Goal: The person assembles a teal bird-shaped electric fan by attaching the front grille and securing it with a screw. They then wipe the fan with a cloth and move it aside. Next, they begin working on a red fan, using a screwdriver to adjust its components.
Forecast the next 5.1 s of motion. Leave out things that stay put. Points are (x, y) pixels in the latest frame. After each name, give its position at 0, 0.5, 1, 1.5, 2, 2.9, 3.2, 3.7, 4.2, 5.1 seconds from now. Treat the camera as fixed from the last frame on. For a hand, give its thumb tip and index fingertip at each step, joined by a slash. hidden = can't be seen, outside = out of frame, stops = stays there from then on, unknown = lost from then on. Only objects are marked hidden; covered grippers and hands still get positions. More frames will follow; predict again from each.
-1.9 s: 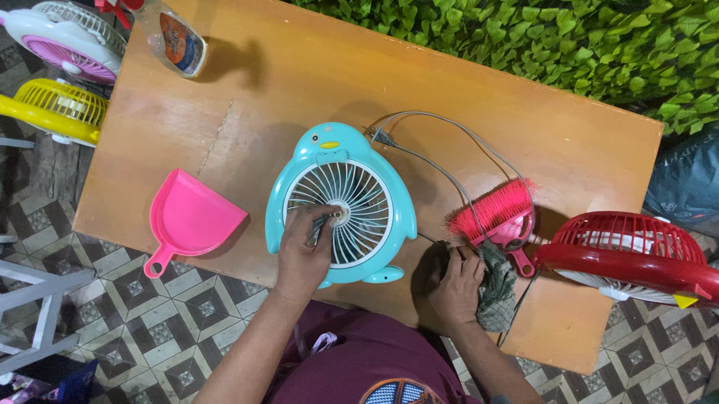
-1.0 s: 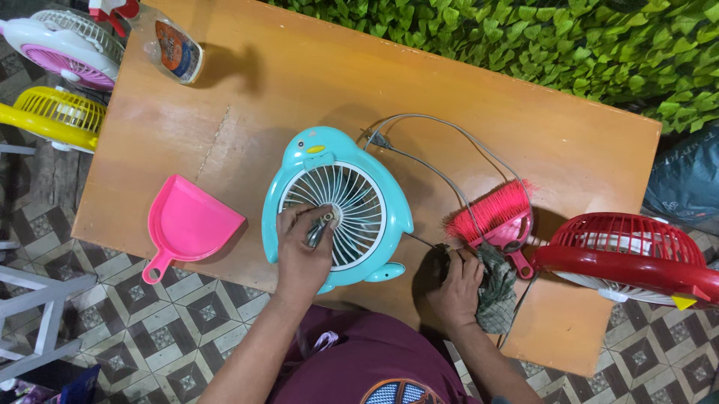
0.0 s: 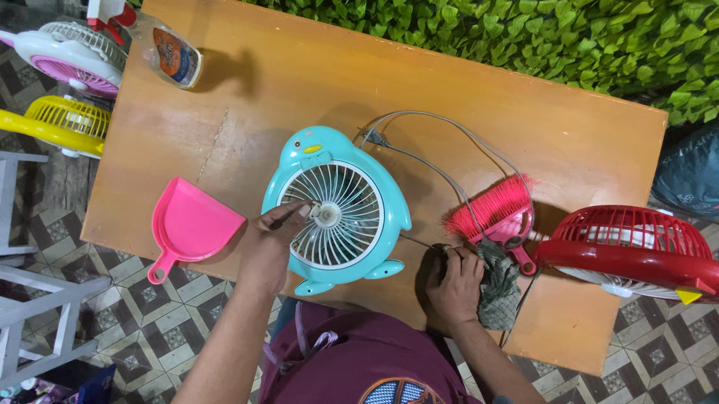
small metal screw: (311, 204) (319, 204) (328, 207) (329, 208) (328, 210) hidden hidden (332, 208) (328, 208) (325, 216)
left hand: (303, 211)/(311, 203) (315, 213)/(318, 203) (323, 215)/(328, 205) (324, 217)/(329, 203) (323, 221)/(328, 204) (326, 220)/(326, 203) (326, 224)/(325, 205) (328, 216)/(331, 204) (324, 216)/(328, 205) (325, 225)/(323, 208)

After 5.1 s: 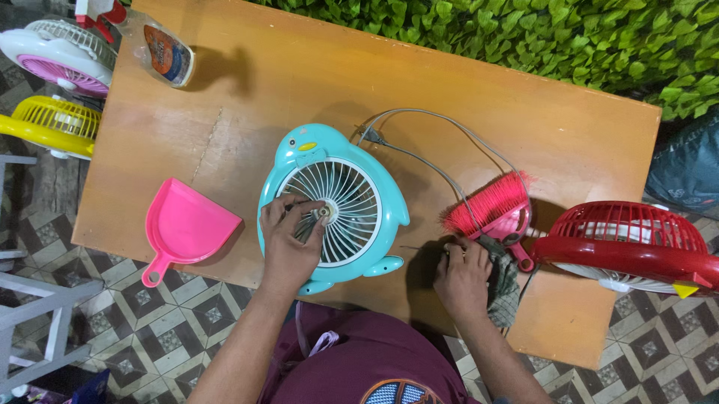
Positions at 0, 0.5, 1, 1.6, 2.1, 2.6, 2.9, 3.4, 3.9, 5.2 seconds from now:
yellow and black screwdriver: (436, 250) (480, 231) (332, 202) (324, 207) (316, 210) hidden hidden hidden hidden hidden
left hand: (324, 224)/(322, 207) (326, 229)/(322, 214) (324, 228)/(318, 212) (323, 228)/(316, 213) (320, 230)/(315, 214) (318, 236)/(315, 216) (321, 238)/(314, 212) (318, 230)/(314, 204) (318, 232)/(310, 211) (323, 235)/(317, 216)
right hand: (444, 261)/(451, 248) (463, 229)/(468, 215) (322, 210)/(330, 195) (315, 217)/(321, 199) (309, 222)/(315, 196) (306, 244)/(302, 222) (307, 249)/(306, 231) (309, 245)/(308, 231) (307, 249)/(294, 215) (308, 239)/(306, 226)

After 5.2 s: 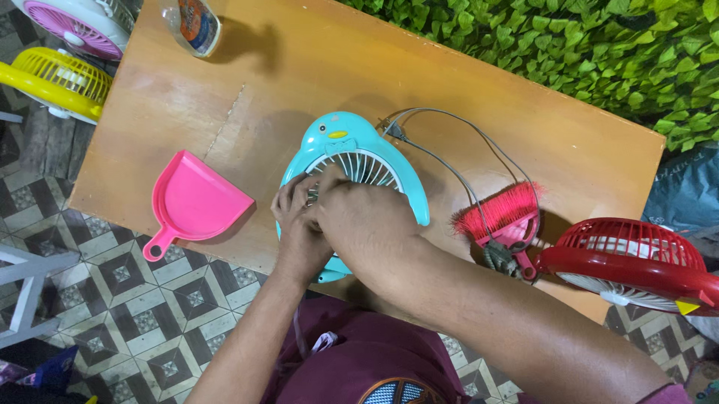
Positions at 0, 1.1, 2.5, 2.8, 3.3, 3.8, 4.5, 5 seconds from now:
teal bird-shaped fan: (351, 200) (360, 197) (346, 191) (346, 191) (337, 205) (340, 218) (319, 219) (325, 211)
yellow and black screwdriver: hidden (448, 242) (428, 234) stops
left hand: (345, 221)/(342, 201) (300, 227)/(302, 222) (305, 234)/(302, 207) (301, 239)/(302, 214) (300, 241)/(294, 217) (256, 312)/(255, 284) (199, 317)/(199, 293) (264, 205)/(257, 182)
right hand: (340, 221)/(341, 208) (447, 251)/(463, 251) (411, 260)/(422, 257) (411, 265)/(419, 255) (389, 234)/(398, 222) (334, 290)/(357, 283) (325, 299)/(354, 280) (387, 225)/(408, 204)

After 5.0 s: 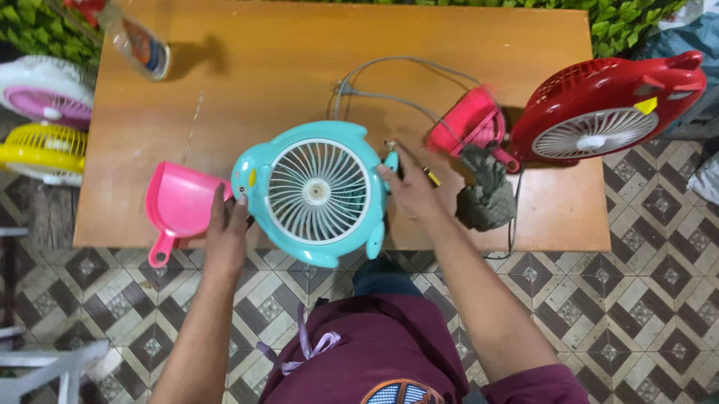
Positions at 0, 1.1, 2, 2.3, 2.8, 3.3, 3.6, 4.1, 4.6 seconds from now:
teal bird-shaped fan: (315, 193) (344, 183) (354, 186) (374, 191) (374, 197) (379, 187) (373, 185) (359, 185) (349, 200)
grey-green checked cloth: (486, 192) (310, 140) (423, 144) (318, 254) (333, 107) (436, 262) (438, 223) (423, 251) (469, 210)
left hand: (242, 198)/(228, 184) (267, 193)/(282, 201) (274, 195)/(297, 211) (289, 198)/(307, 219) (291, 200)/(308, 222) (290, 198)/(312, 220) (286, 199)/(311, 215) (272, 195)/(301, 208) (259, 198)/(275, 209)
right hand: (376, 164)/(388, 136) (293, 194)/(296, 157) (420, 191)/(433, 151) (315, 287)/(316, 254) (371, 140)/(350, 107) (432, 274)/(440, 258) (456, 222)/(427, 215) (449, 216)/(432, 222) (481, 226)/(491, 227)

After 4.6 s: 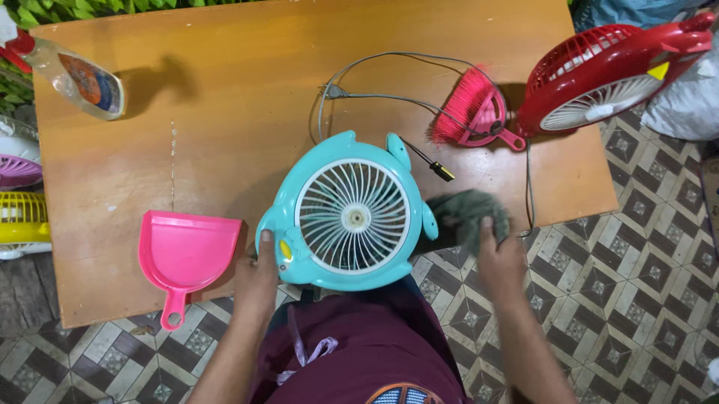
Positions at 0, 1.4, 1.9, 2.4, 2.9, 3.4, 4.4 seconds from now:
teal bird-shaped fan: (349, 215) (305, 248) (197, 198) (269, 307) (252, 290) (203, 229) (241, 260)
grey-green checked cloth: (470, 215) hidden (505, 197) stops
left hand: (265, 231)/(279, 238) (216, 256)/(229, 275) (81, 274)/(126, 244) (122, 281)/(163, 290) (111, 281)/(152, 288) (68, 277)/(123, 259) (103, 277)/(152, 289)
right hand: (485, 232)/(493, 230) (300, 115)/(300, 104) (385, 220)/(379, 222) (332, 165)/(347, 142) (285, 202)/(298, 186) (315, 311)/(309, 265) (319, 256)/(343, 239)

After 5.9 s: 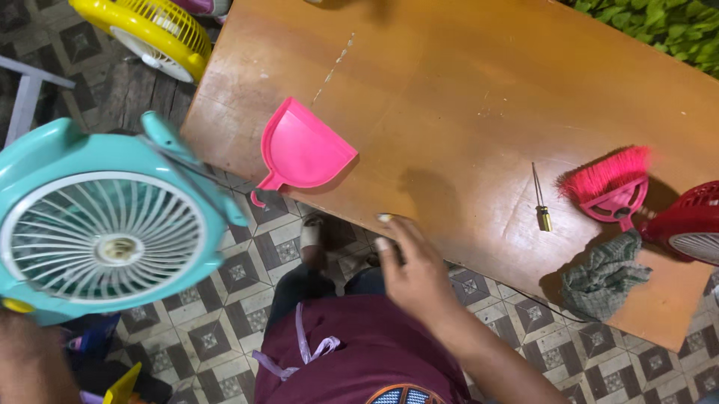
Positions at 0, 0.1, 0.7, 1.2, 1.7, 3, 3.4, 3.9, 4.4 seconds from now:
teal bird-shaped fan: (107, 222) (66, 224) (19, 125) (107, 99) (123, 91) (111, 81) (111, 81) hidden hidden
left hand: (45, 262)/(84, 242) (40, 248)/(77, 235) outside (74, 107)/(37, 84) (103, 105)/(80, 72) (369, 202)/(363, 158) (389, 188)/(383, 153) (388, 186)/(384, 152) (384, 185)/(381, 152)
right hand: (383, 239)/(385, 218) (407, 233)/(408, 218) (403, 240)/(415, 228) (392, 217)/(408, 200) (405, 213)/(436, 205) (457, 220)/(486, 204) (468, 216)/(497, 199) (467, 215)/(494, 196) (463, 213)/(488, 194)

